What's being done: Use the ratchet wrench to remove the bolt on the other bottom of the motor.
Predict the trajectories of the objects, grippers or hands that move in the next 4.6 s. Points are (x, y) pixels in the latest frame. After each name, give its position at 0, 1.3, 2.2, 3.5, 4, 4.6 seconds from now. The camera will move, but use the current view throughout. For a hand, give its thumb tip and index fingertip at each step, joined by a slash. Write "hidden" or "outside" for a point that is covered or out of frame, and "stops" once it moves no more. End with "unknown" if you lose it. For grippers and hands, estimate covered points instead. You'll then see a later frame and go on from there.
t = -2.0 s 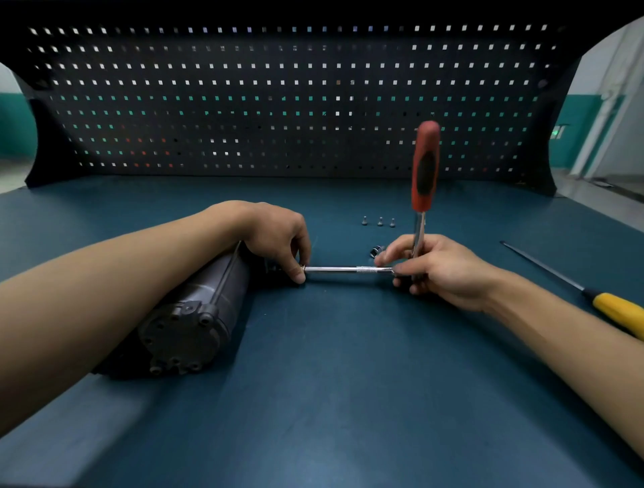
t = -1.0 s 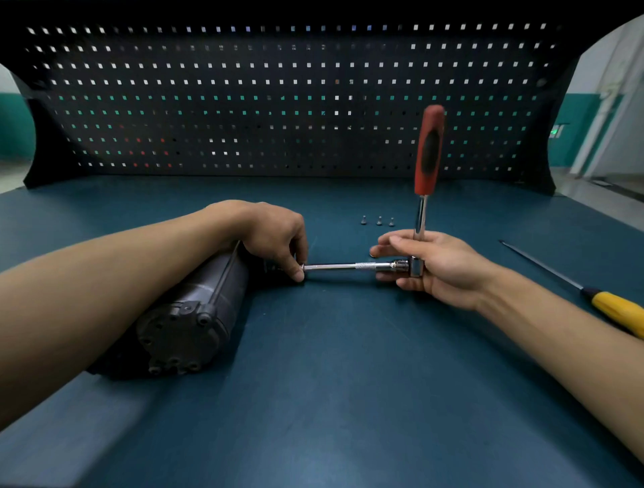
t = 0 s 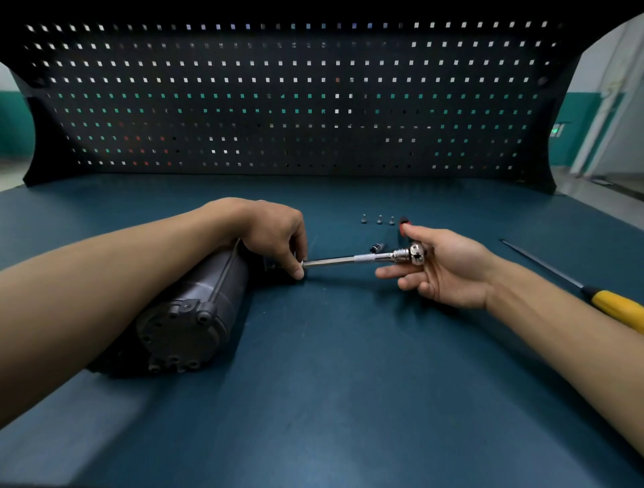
red-handled ratchet wrench with extension bar: (414, 250) (422, 251) (416, 218) (414, 246) (415, 252) (415, 221)
right hand: (398, 226)/(388, 257) (405, 280)/(390, 273) (394, 232)/(383, 243) (396, 227)/(376, 259) (396, 235)/(380, 262) (393, 257)/(383, 239)

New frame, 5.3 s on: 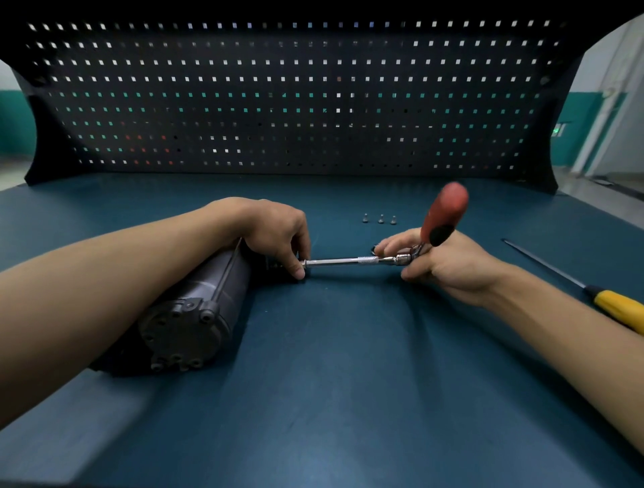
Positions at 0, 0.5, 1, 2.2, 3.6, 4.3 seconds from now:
red-handled ratchet wrench with extension bar: (424, 246) (423, 220) (415, 215) (414, 226) (421, 227) (427, 228)
right hand: (404, 277)/(389, 262) (396, 251)/(388, 235) (403, 223)/(383, 234) (400, 232)/(386, 249) (391, 255)/(383, 256) (383, 240)/(378, 245)

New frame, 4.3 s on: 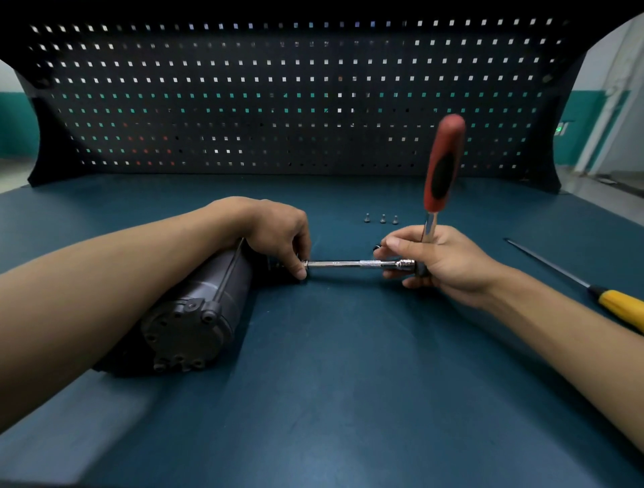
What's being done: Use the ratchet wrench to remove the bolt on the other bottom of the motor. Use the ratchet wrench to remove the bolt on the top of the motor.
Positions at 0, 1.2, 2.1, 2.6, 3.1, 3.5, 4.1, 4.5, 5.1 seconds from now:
red-handled ratchet wrench with extension bar: (430, 227) (421, 220) (421, 256) (425, 224) (432, 221) (446, 214) (465, 209) (460, 208) (457, 208)
chrome bit socket: (304, 265) (303, 264) (304, 263) (300, 266) (301, 264) (312, 248) (343, 259) (345, 255) (347, 254)
left hand: (306, 280)/(299, 270) (305, 280)/(300, 269) (303, 282)/(299, 267) (291, 286)/(297, 268) (281, 274)/(292, 262) (290, 270)/(305, 255) (336, 212)/(348, 208) (344, 211)/(360, 210) (347, 208)/(360, 195)
right hand: (385, 240)/(380, 245) (396, 223)/(383, 243) (403, 235)/(398, 252) (379, 251)/(387, 247) (383, 254)/(385, 250) (399, 242)/(401, 237) (429, 242)/(426, 235) (432, 236)/(427, 231) (431, 230)/(423, 230)

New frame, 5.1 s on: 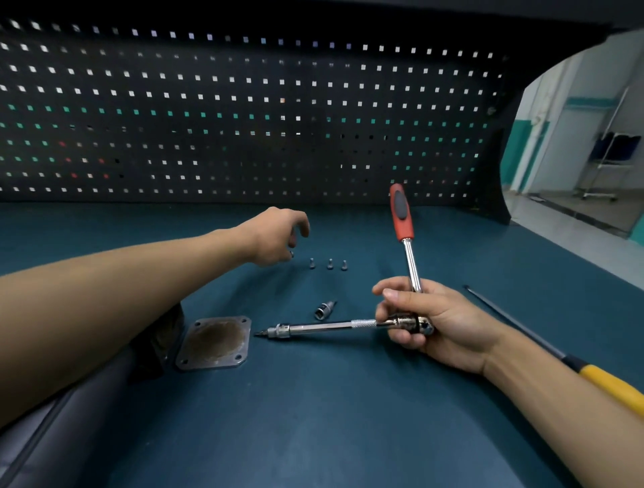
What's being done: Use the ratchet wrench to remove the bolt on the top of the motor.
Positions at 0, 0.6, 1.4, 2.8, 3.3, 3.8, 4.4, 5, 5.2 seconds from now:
red-handled ratchet wrench with extension bar: (413, 268) (412, 267) (420, 268) (422, 261) (430, 265) (428, 260) (443, 255) (449, 252) (449, 256)
black and silver motor assembly: (70, 418) (70, 418) (70, 418) (151, 362) (168, 348) (162, 373) stops
square metal cover plate: (214, 343) (214, 343) (235, 308) (247, 264) stops
chrome bit socket: (276, 332) (277, 329) (285, 299) (293, 288) (299, 291) (296, 282) (312, 274) (329, 265) (331, 262)
left hand: (287, 253)/(303, 235) (298, 268)/(306, 248) (229, 322)/(254, 285) (166, 264)/(143, 269) (145, 253)/(99, 260) (289, 254)/(274, 227) (356, 283)/(351, 293) (366, 219)/(358, 263) (342, 189)/(349, 276)
right hand: (382, 297)/(373, 295) (387, 295)/(373, 290) (398, 283)/(386, 283) (399, 277)/(387, 277) (414, 276)/(400, 277) (416, 270)/(406, 272) (430, 261)/(428, 266) (446, 253)/(443, 255) (449, 250)/(443, 250)

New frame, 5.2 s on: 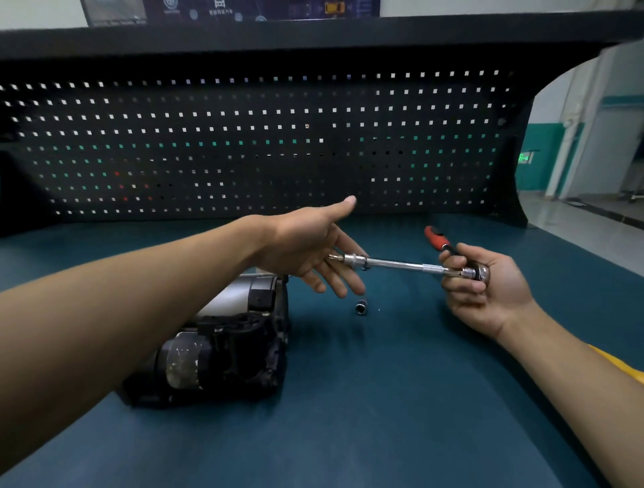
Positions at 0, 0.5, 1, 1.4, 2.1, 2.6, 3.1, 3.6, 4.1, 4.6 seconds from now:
red-handled ratchet wrench with extension bar: (451, 252) (441, 255) (448, 243) (469, 251) (447, 263) stops
chrome bit socket: (350, 260) hidden hidden hidden hidden (371, 280) (380, 283) (383, 289) (382, 280) (376, 285)
left hand: (356, 198)/(364, 269) (372, 265)/(367, 285) (379, 254)/(373, 270) (343, 263)/(358, 270) (344, 291)/(349, 287) (351, 289)/(373, 280) (395, 281)/(380, 278) (382, 286)/(386, 279) (374, 292)/(385, 282) (342, 296)/(368, 306)
right hand: (450, 246)/(446, 246) (440, 247)/(443, 258) (439, 249)/(444, 253) (458, 257)/(462, 261) (438, 268)/(440, 271) (437, 268)/(438, 272) (438, 268)/(440, 272) stops

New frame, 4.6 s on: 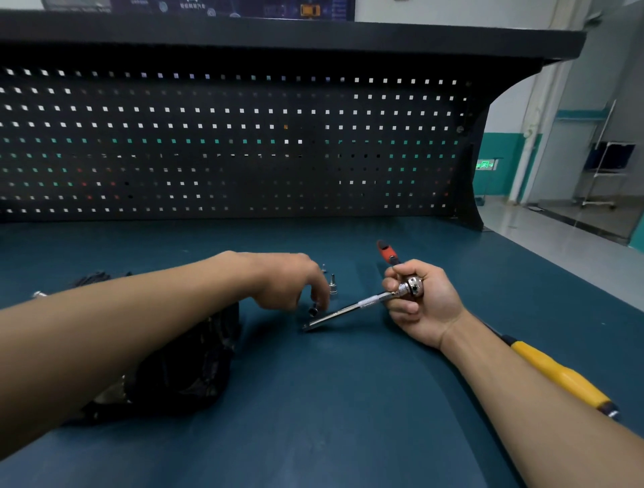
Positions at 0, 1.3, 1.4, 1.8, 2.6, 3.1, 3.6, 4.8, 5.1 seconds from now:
red-handled ratchet wrench with extension bar: (399, 271) (418, 261) (409, 257) (357, 223) (210, 94) (246, 101) (239, 88) (251, 103) (254, 110)
chrome bit socket: (315, 309) (313, 274) (305, 270) (255, 230) (212, 297) (213, 301) (207, 301) (203, 306) (207, 299)
left hand: (296, 299)/(323, 309) (313, 276)/(307, 283) (304, 275)/(298, 283) (244, 228)/(239, 242) (208, 268)/(230, 270) (206, 265)/(228, 273) (199, 262)/(221, 274) (204, 261)/(222, 280) (208, 262)/(224, 282)
right hand: (391, 271)/(393, 277) (412, 256)/(414, 263) (404, 251)/(406, 258) (362, 212)/(362, 217) (161, 72)/(164, 87) (195, 75)/(184, 99) (166, 70)/(169, 88) (214, 70)/(163, 85) (222, 75)/(167, 91)

